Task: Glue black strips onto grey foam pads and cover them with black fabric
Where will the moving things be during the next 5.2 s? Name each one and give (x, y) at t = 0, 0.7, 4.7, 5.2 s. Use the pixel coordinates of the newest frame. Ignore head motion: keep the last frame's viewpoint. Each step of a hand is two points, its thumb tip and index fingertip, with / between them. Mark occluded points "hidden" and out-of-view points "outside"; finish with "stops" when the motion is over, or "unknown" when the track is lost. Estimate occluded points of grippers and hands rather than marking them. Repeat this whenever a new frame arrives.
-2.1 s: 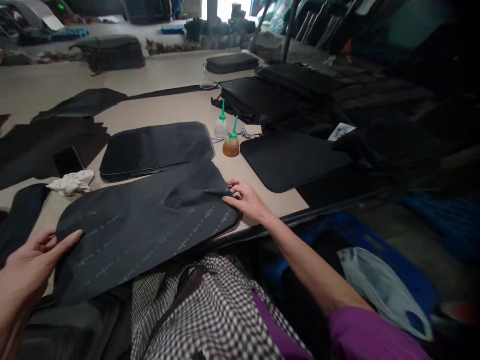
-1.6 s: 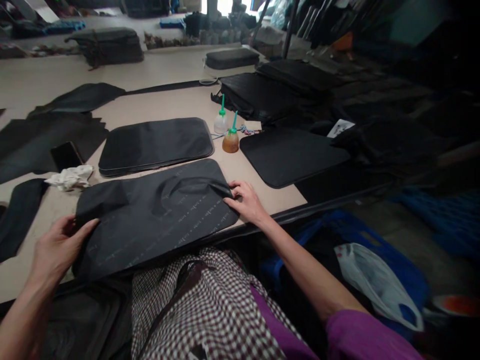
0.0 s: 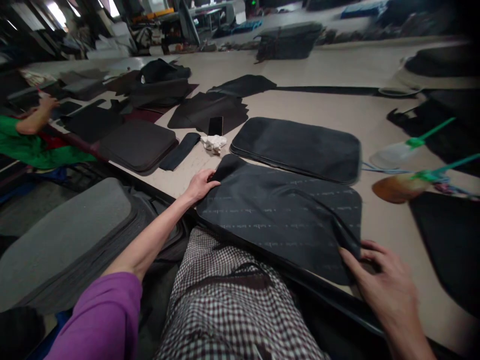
black fabric sheet with printed lettering: (277, 215) (268, 210) (274, 220) (274, 220)
black rounded pad: (137, 142) (137, 142) (132, 138) (110, 101)
left hand: (219, 183)/(217, 176) (220, 182)/(223, 169) (152, 151)/(155, 146) (101, 88)/(99, 82)
right hand: (346, 254)/(357, 261) (354, 250)/(373, 229) unknown

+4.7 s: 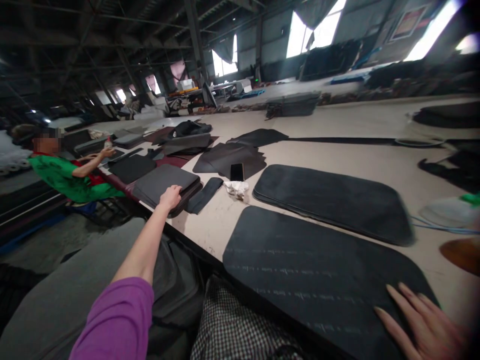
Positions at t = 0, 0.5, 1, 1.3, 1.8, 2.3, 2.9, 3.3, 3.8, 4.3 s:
black rounded pad: (165, 184) (161, 161) (284, 179) (331, 286) (319, 282) (312, 277) stops
amber glue bottle with green nozzle: (463, 254) (463, 254) (463, 254) (463, 254) (463, 254) (463, 254) outside (386, 240) (277, 253) (259, 257)
left hand: (180, 195)/(182, 190) (156, 152)/(154, 148) (199, 175)/(194, 163) (247, 231)/(242, 224) (242, 237)/(235, 228) (284, 263)/(288, 245) (297, 275)/(308, 263) (319, 300)/(317, 272) (308, 296)/(300, 267) unknown

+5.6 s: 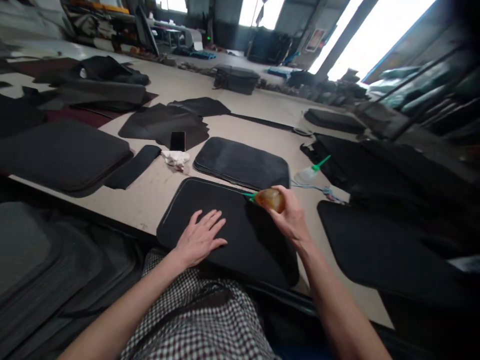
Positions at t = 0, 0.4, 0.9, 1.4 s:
amber glue bottle with green nozzle: (269, 199) (328, 225) (367, 291) (311, 290)
left hand: (226, 241)/(226, 222) (225, 241)/(228, 222) (225, 241)/(227, 223) (220, 229)/(222, 214)
right hand: (267, 204)/(272, 190) (318, 227)/(332, 215) (357, 289)/(363, 270) (307, 295)/(311, 272)

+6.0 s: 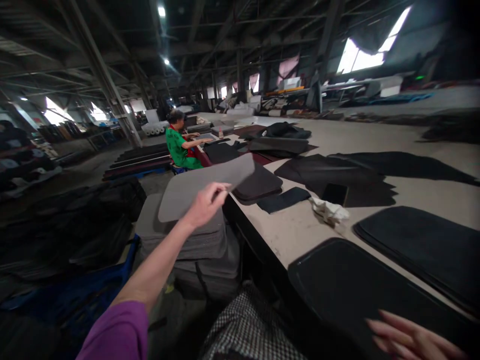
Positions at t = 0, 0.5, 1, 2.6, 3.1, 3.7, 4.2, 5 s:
grey speckled foam pad: (203, 188) (330, 291) outside outside outside outside (440, 358) outside
left hand: (225, 194)/(226, 194) (313, 310)/(315, 295) (278, 294)/(291, 312) (353, 261)/(334, 254) (350, 257)/(337, 239) (352, 272)/(339, 236) (353, 265)/(338, 232) (354, 270)/(348, 239)

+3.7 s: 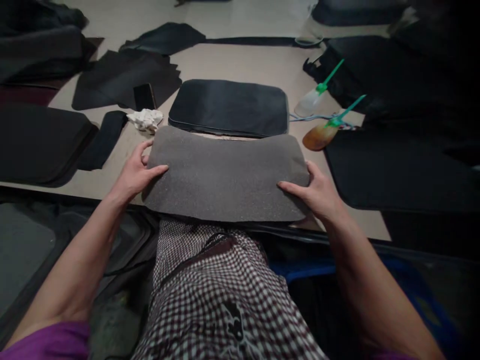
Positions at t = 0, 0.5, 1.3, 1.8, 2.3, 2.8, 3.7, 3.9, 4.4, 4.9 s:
grey speckled foam pad: (225, 177) (211, 178) (211, 180) (212, 181) (231, 186) (222, 184) stops
right hand: (281, 183)/(290, 164) (290, 187)/(289, 168) (288, 194)/(291, 178) (286, 195)/(290, 180) (280, 202)/(270, 194) (276, 205)/(272, 196) stops

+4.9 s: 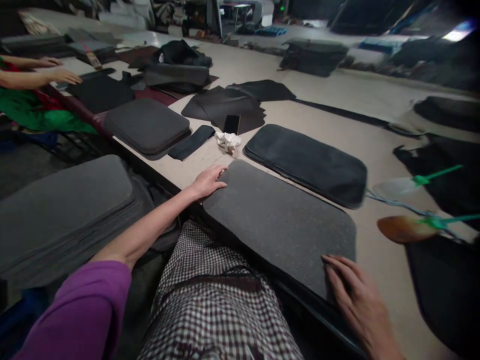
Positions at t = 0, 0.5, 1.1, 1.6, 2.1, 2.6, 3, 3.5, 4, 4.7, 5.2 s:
left hand: (225, 185)/(228, 169) (256, 228)/(265, 207) (256, 219)/(261, 199) (290, 216)/(288, 191) (254, 185)/(254, 167) (262, 206)/(267, 188) stops
right hand: (329, 274)/(324, 261) (323, 271)/(325, 259) (333, 272)/(339, 269) (307, 235)/(321, 217) (304, 233)/(321, 218) (343, 237)/(338, 227) (354, 230)/(354, 220) (352, 221)/(349, 211) (350, 215)/(350, 209) (310, 231)/(304, 206) (280, 216)/(280, 191)

